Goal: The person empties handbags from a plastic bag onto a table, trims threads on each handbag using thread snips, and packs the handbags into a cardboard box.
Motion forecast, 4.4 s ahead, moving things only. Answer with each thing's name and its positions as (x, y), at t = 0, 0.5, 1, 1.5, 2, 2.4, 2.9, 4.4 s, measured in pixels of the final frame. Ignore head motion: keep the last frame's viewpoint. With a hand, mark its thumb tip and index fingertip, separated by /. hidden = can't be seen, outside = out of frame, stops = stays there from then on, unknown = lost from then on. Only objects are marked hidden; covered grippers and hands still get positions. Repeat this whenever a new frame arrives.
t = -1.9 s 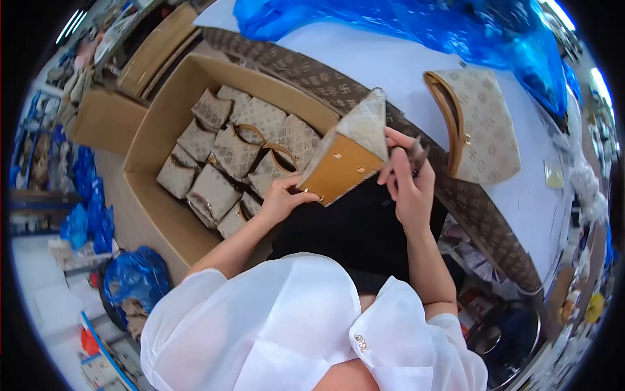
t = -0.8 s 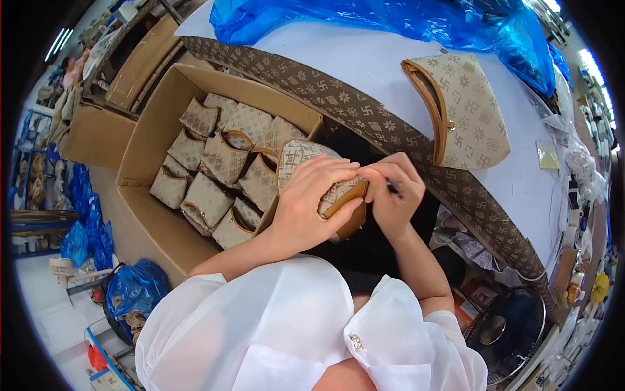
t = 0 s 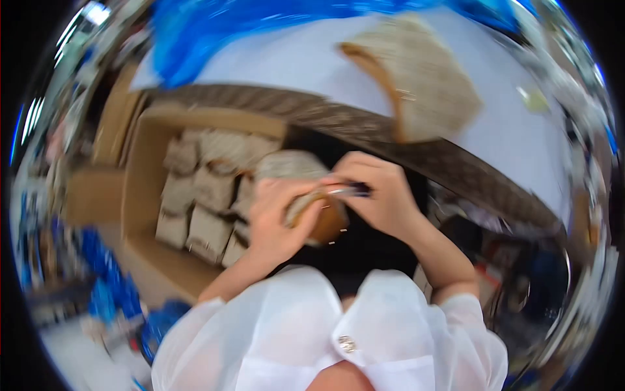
beige patterned handbag with tan trim: (305, 194) (370, 236) (416, 251) (391, 211) (332, 192) (327, 190) (325, 190) (248, 248)
dark metal thread snips: (352, 189) (382, 216) (437, 227) (419, 220) (401, 202) (370, 205) hidden (371, 177)
left hand: (316, 201)/(316, 184) (399, 232)/(399, 202) (437, 255)/(444, 238) (399, 230)/(414, 219) (348, 208)/(346, 196) (351, 212)/(348, 200) (354, 214)/(349, 202) (243, 252)/(234, 253)
right hand: (336, 192)/(327, 176) (395, 214)/(406, 211) (428, 241)/(437, 238) (409, 236)/(423, 223) (380, 216)/(382, 200) (380, 216)/(368, 191) (382, 217)/(366, 197) (349, 172)/(343, 162)

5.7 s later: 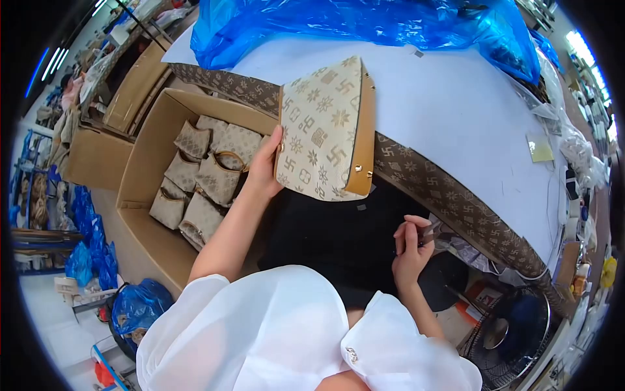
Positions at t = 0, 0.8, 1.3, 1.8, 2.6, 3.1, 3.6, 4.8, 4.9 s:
cream flower-patterned handbag with tan trim: (325, 130) (174, 194) (195, 226) (195, 218) stops
dark metal thread snips: (426, 236) (389, 217) (370, 207) (363, 206) (535, 156) hidden hidden hidden hidden
large blue plastic bag: (371, 22) (371, 22) (371, 22) (371, 22) outside (389, 38) (379, 39) outside outside
left hand: (276, 128)/(300, 124) (168, 209)/(158, 204) (212, 236)/(207, 232) (299, 22)/(317, 7) outside (412, 111)/(438, 99) (408, 78)/(399, 36) outside outside

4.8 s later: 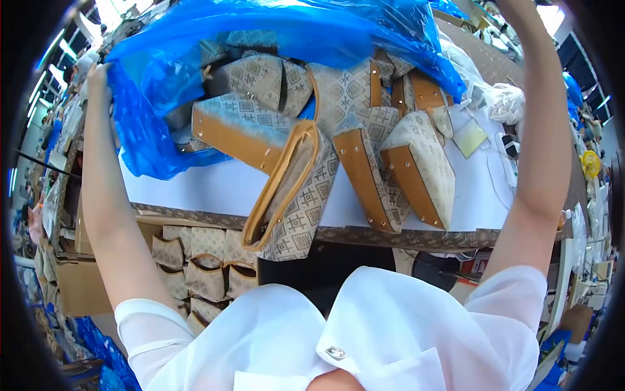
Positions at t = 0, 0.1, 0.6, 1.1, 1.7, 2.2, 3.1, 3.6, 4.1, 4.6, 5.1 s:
dark metal thread snips: hidden hidden (472, 236) (393, 269) (321, 284) (310, 278) (328, 274) (334, 277) (318, 296) (313, 292) (309, 289)
large blue plastic bag: (283, 39) (274, 45) (258, 175) stops
beige diamond-patterned handbag with tan trim: (295, 194) (295, 194) (295, 194) (231, 241) (188, 309) (164, 293) (171, 248) stops
beige square-patterned handbag with tan trim: (244, 129) (244, 129) (244, 129) (244, 129) (244, 129) (244, 129) (248, 139) (236, 229) (292, 290) (293, 294) (289, 291)
left hand: (119, 59)/(114, 53) (131, 60)/(124, 47) (334, 288)/(340, 230) (208, 285)/(213, 277) (180, 326)/(179, 325) (166, 306)/(163, 309) (245, 154)/(206, 154) (214, 260)/(225, 238) (275, 302)/(262, 282) (295, 303)/(293, 297) (293, 296)/(292, 292)
right hand: outside outside (464, 223)/(453, 216) (378, 264)/(366, 263) (310, 286)/(308, 288) (300, 282)/(301, 285) (317, 279)/(313, 281) (326, 284)/(321, 287) (301, 311)/(303, 302) (312, 294)/(317, 280) (312, 296)/(314, 285)

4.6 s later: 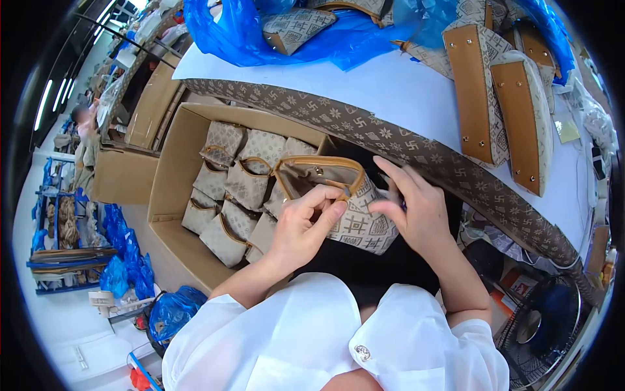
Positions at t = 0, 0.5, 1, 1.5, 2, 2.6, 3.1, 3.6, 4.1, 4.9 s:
dark metal thread snips: (372, 198) (368, 192) (379, 192) (368, 186) (371, 185) (407, 180) (391, 190) (360, 180) (362, 179) (387, 202)
beige square-patterned handbag with tan trim: (342, 200) (338, 193) (350, 195) (357, 218) (359, 221) (357, 227) (348, 205) (348, 205) (350, 202) (330, 237)
left hand: (342, 208)/(341, 200) (344, 195)/(344, 192) (346, 198)/(347, 186) (345, 196)/(353, 184) (347, 192)/(353, 181) (344, 197)/(353, 184) (347, 178)/(349, 171) (339, 167)/(340, 160) (344, 168)/(346, 160) (345, 207)/(369, 186)
right hand: (369, 201)/(383, 185) (369, 204)/(377, 189) (374, 202)/(381, 182) (376, 199)/(377, 177) (378, 196)/(381, 176) (385, 189)/(389, 177) (373, 203)/(382, 188) (355, 192)/(375, 180) (357, 191)/(378, 182) (364, 204)/(386, 190)

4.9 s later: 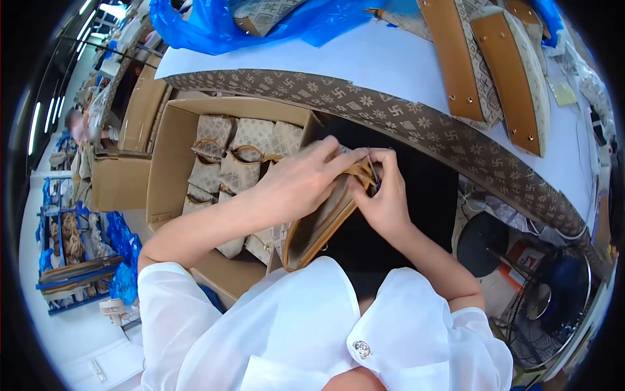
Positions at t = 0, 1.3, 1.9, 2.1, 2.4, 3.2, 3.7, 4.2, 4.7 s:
dark metal thread snips: (374, 172) (384, 209) (397, 209) (397, 207) (398, 206) (400, 202) (394, 206) (391, 206) (387, 207)
beige square-patterned handbag with tan trim: (317, 215) (331, 250) (333, 257) (334, 260) (332, 257) (333, 252) (331, 247) (339, 246) (332, 252)
left hand: (329, 181)/(352, 156) (379, 202)/(372, 196) (388, 207)/(375, 198) (393, 212)/(379, 199) (388, 204)/(379, 195) (376, 215)/(368, 207) (377, 199)/(374, 194) (380, 218)/(377, 207) (372, 213)/(372, 204)
right hand: (349, 177)/(371, 159) (387, 208)/(386, 215) (396, 215)/(402, 211) (397, 217)/(408, 209) (396, 221)/(404, 212) (400, 210)/(400, 189) (401, 214)/(398, 197) (407, 203)/(401, 188) (404, 212)/(399, 193)

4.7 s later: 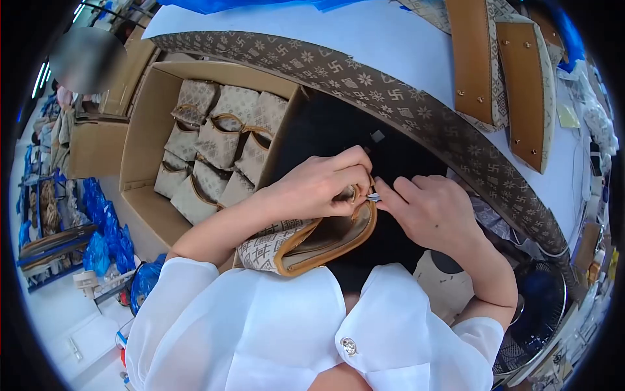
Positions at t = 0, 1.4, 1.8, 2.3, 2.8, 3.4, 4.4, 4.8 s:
dark metal thread snips: (374, 196) (322, 129) (343, 161) (368, 163) (379, 171) (425, 156) (393, 174) (424, 164)
beige square-patterned handbag with tan trim: (308, 238) (160, 128) (174, 124) stops
beige square-patterned handbag with tan trim: outside outside outside outside (253, 30) (309, 147) (327, 176) (329, 173)
left hand: (356, 201)/(358, 191) (149, 156)/(161, 151) (247, 15)/(250, 5) outside (173, 75)/(193, 59) (241, 127)/(247, 107) (356, 208)/(354, 143) (348, 197)/(348, 167)
right hand: (392, 204)/(389, 184) (303, 130)/(299, 129) (327, 163)/(323, 165) (349, 162)/(344, 162) (361, 169)/(354, 167) (409, 171)/(399, 118) (356, 192)/(353, 144) (425, 173)/(425, 128)

